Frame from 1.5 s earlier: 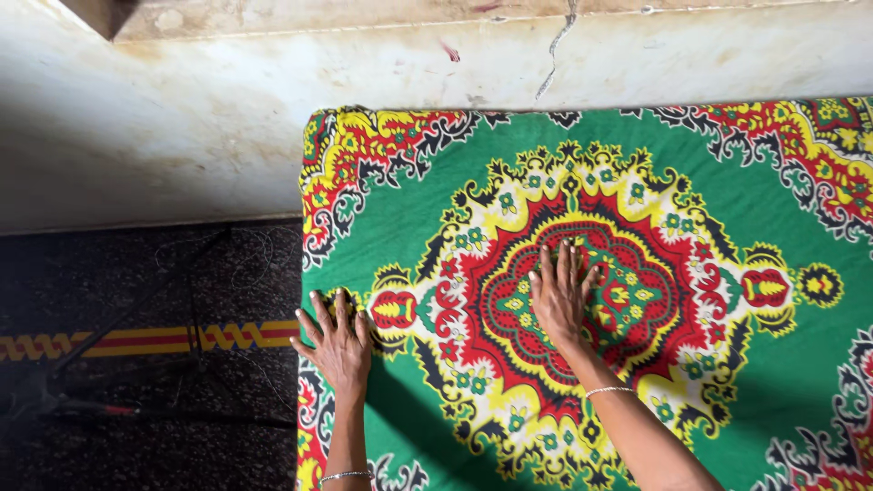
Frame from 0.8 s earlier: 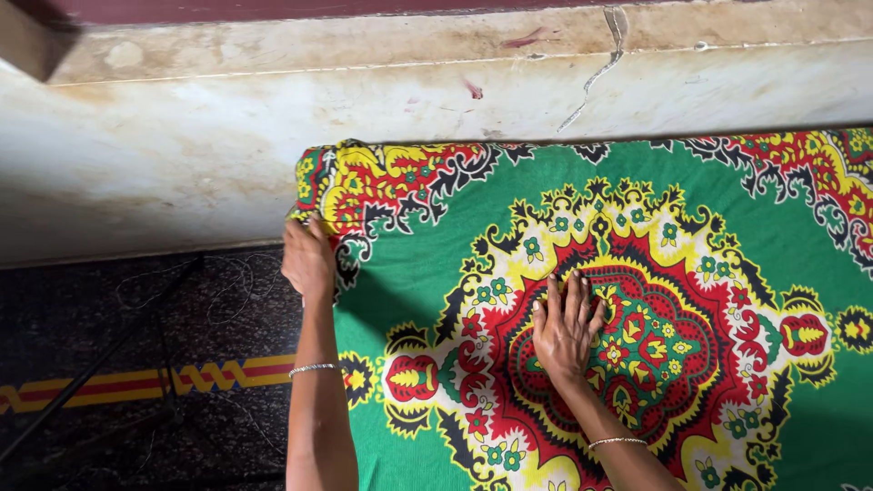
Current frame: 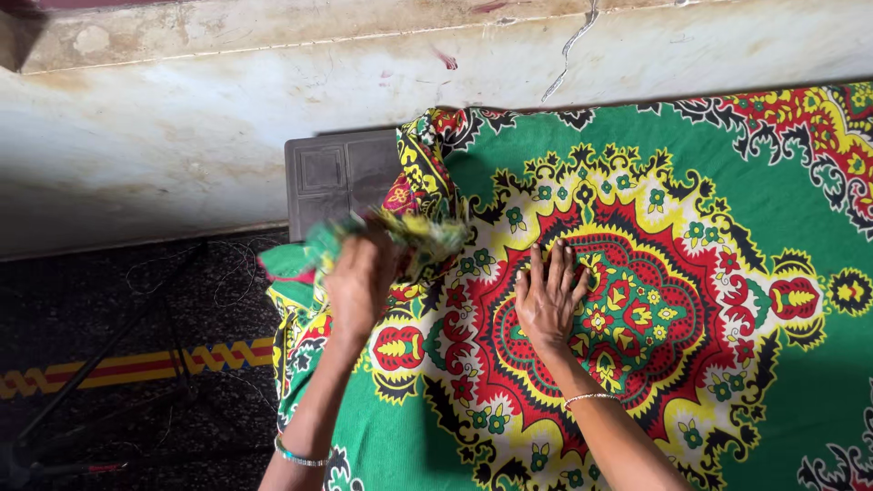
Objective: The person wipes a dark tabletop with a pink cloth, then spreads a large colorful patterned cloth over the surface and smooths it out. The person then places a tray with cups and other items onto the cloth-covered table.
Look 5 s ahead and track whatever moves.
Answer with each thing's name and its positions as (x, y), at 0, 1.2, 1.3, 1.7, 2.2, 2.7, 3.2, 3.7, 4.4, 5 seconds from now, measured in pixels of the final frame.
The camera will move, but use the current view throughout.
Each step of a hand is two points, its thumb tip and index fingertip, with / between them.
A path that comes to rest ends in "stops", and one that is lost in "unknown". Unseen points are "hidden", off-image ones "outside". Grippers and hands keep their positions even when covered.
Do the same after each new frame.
green patterned tablecloth: (603, 319) (600, 309) (599, 307) (599, 315) (600, 307) (600, 311) (596, 301) (598, 305) (608, 333) (640, 315)
left hand: (388, 250)/(380, 246) (284, 175)/(274, 151) (288, 166)/(285, 147) (340, 139)/(317, 137) (299, 133)/(276, 123) (260, 114)/(253, 100) (409, 160)/(403, 134) (492, 275)/(481, 243) (514, 333)/(507, 299) (616, 324)/(594, 296)
right hand: (521, 274)/(538, 247) (519, 271)/(535, 243) (519, 271)/(535, 243) (518, 271)/(533, 242) (519, 268)/(531, 238) (517, 269)/(528, 239) (513, 272)/(525, 240) (512, 270)/(525, 240) (612, 305)/(613, 274) (687, 314)/(696, 284)

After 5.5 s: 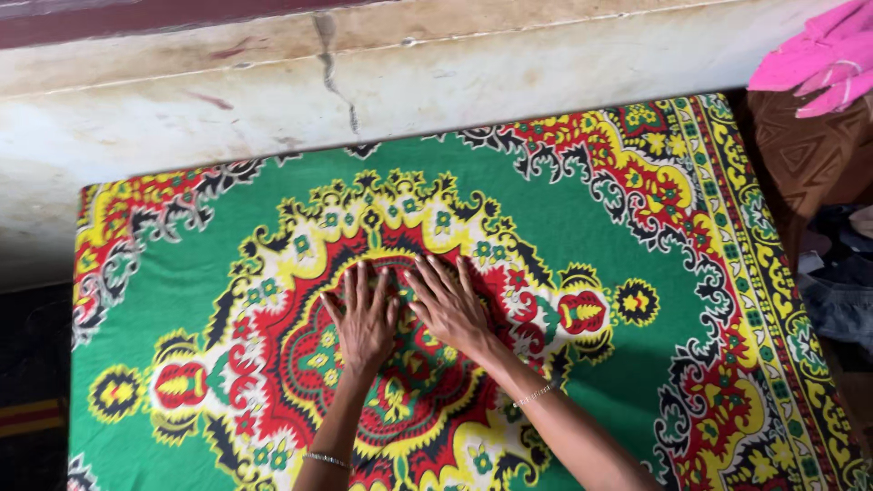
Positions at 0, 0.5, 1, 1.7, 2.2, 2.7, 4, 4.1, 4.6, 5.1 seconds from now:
green patterned tablecloth: (389, 355) (438, 293) (455, 260) (393, 333) (434, 337) (383, 338) (374, 307) (369, 307) (355, 324) (332, 380)
left hand: (396, 301)/(384, 270) (433, 177)/(419, 148) (445, 160)/(429, 134) (438, 174)/(426, 148) (305, 279)/(282, 257) (174, 385)/(134, 376) (256, 231)/(243, 203) (287, 233)/(280, 204) (176, 356)/(158, 328) (194, 484)/(166, 459)
right hand: (413, 305)/(411, 271) (555, 142)/(566, 115) (684, 86)/(704, 75) (438, 227)/(445, 201) (454, 247)/(461, 221) (396, 241)/(408, 215) (282, 272)/(279, 243) (278, 274)/(278, 243) (273, 279)/(273, 253) (212, 425)/(202, 396)

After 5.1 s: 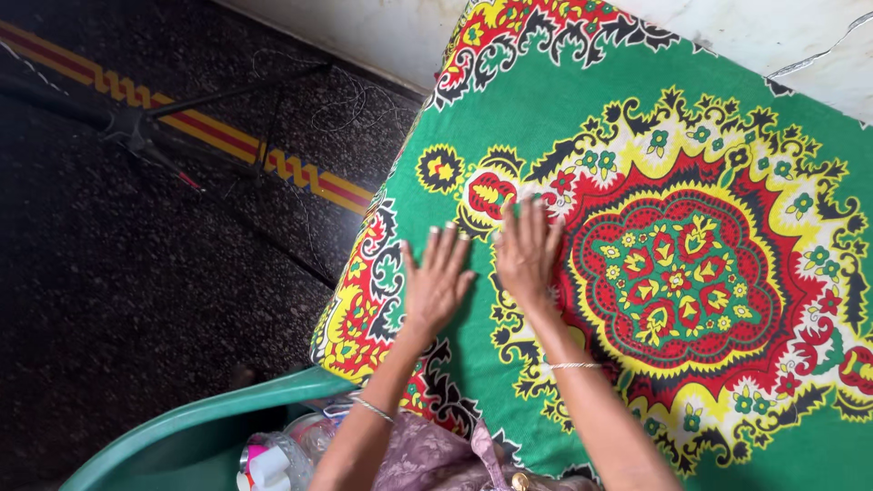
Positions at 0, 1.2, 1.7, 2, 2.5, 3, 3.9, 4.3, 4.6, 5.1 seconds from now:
green patterned tablecloth: (675, 280) (746, 314) (748, 310) (757, 313) (739, 286) (732, 288) (715, 289) (759, 303) (791, 315) (763, 297)
left hand: (466, 265)/(455, 230) (492, 377)/(484, 345) (655, 462)/(661, 424) (600, 442)/(602, 404) (558, 380)/(535, 342) (580, 382)/(585, 347) (681, 412)/(691, 376) (718, 424)/(722, 385) (738, 420)/(729, 380) (717, 436)/(711, 403)
right hand: (502, 231)/(512, 202) (689, 431)/(719, 406) (668, 487)/(688, 459) outside (778, 451)/(810, 438) (757, 457)/(781, 437) (816, 452)/(857, 433) outside outside outside

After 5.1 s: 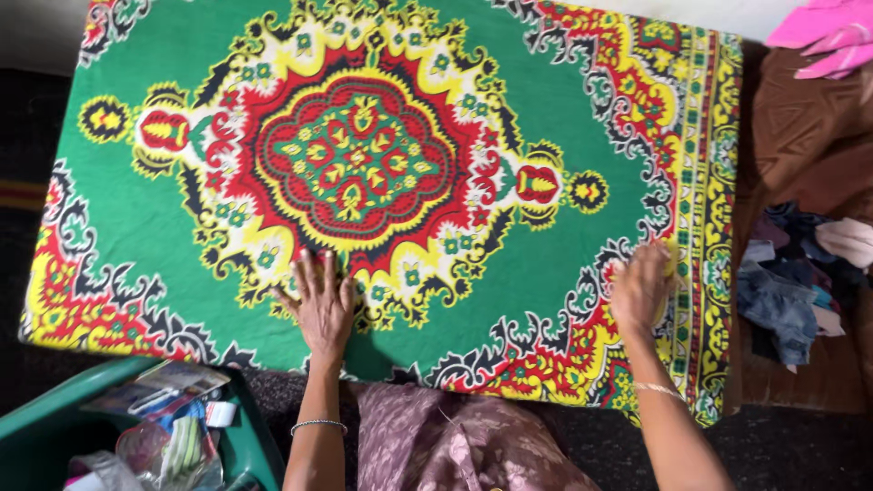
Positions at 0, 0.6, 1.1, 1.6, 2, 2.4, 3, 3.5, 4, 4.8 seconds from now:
green patterned tablecloth: (357, 157) (338, 169) (317, 187) (283, 215) stops
glass tray with cups: (98, 477) (98, 477) (98, 477) (98, 477) (98, 477) (98, 477) (98, 477) (98, 477) outside outside
left hand: (343, 281)/(325, 255) (304, 309)/(285, 281) (220, 350)/(197, 324) (146, 393)/(116, 371) (140, 394)/(103, 377) (178, 412)/(123, 396) outside outside outside outside
right hand: (617, 263)/(642, 244) (405, 282)/(412, 249) (330, 313)/(333, 280) (219, 365)/(211, 333) (180, 392)/(168, 360) (184, 403)/(155, 374) (174, 414)/(143, 403) (161, 474)/(135, 467) outside outside

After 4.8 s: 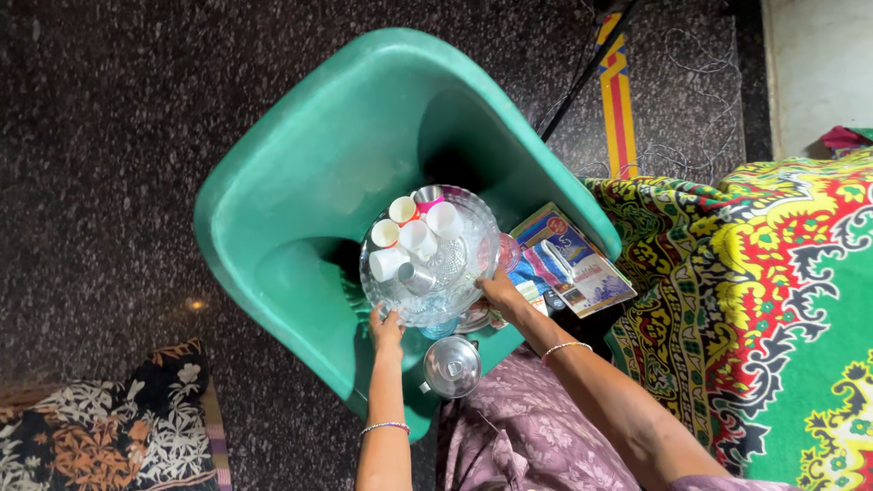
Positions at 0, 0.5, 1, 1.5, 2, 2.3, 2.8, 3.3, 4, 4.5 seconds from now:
glass tray with cups: (430, 256) (464, 258) (721, 306) (793, 321) (808, 323) stops
steel canister with lid: (452, 367) (452, 367) (452, 367) (452, 367) (452, 367) (452, 367) (453, 352) (437, 353) (421, 351) (417, 335)
green and white striped cloth: (491, 286) (491, 286) (491, 286) (491, 286) (491, 286) (491, 286) (491, 286) (491, 286) (524, 265) (535, 279)
left hand: (396, 304)/(384, 295) (416, 321)/(399, 302) (635, 324)/(622, 293) (732, 326)/(719, 293) (659, 336)/(644, 306) (479, 340)/(461, 316) (471, 384)/(457, 328) (454, 381)/(422, 334) (447, 375)/(413, 338) (424, 320)/(400, 294)
right hand: (476, 281)/(479, 267) (524, 314)/(521, 301) (727, 404)/(729, 388) (771, 405)/(776, 396) (733, 439)/(707, 440) (574, 372)/(562, 365) (480, 321)/(476, 321) (490, 299)/(513, 283) (557, 281)/(543, 252) (487, 276)/(474, 258)

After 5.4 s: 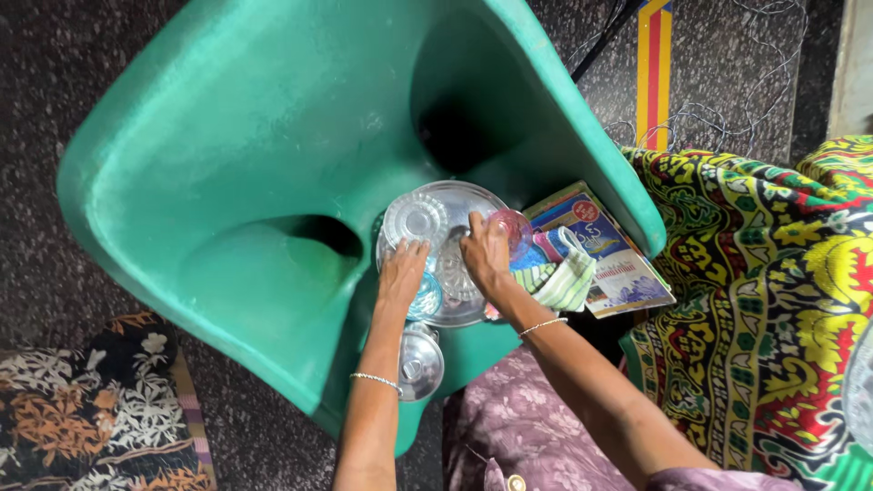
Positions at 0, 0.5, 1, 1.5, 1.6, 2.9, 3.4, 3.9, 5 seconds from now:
clear ribbed glass bowl: (415, 222) (415, 225) (401, 241) (828, 455) outside (854, 428) (843, 438) stops
blue glass bowl: (421, 293) (423, 282) (413, 313) outside outside (793, 451) (776, 432) (816, 439) (841, 463)
clear glass bowl with flower pattern: (460, 273) (469, 276) (531, 394) outside outside outside outside outside outside
pink glass bowl: (507, 232) (509, 238) (625, 359) outside outside outside outside outside (846, 454)
left hand: (416, 259)/(426, 239) (413, 254)/(415, 255) (410, 298)/(431, 275) outside outside (807, 447)/(835, 441) (781, 428)/(799, 413) (813, 427)/(802, 405) outside
right hand: (469, 246)/(469, 248) (476, 257)/(476, 251) (588, 380)/(590, 373) outside outside outside outside outside outside

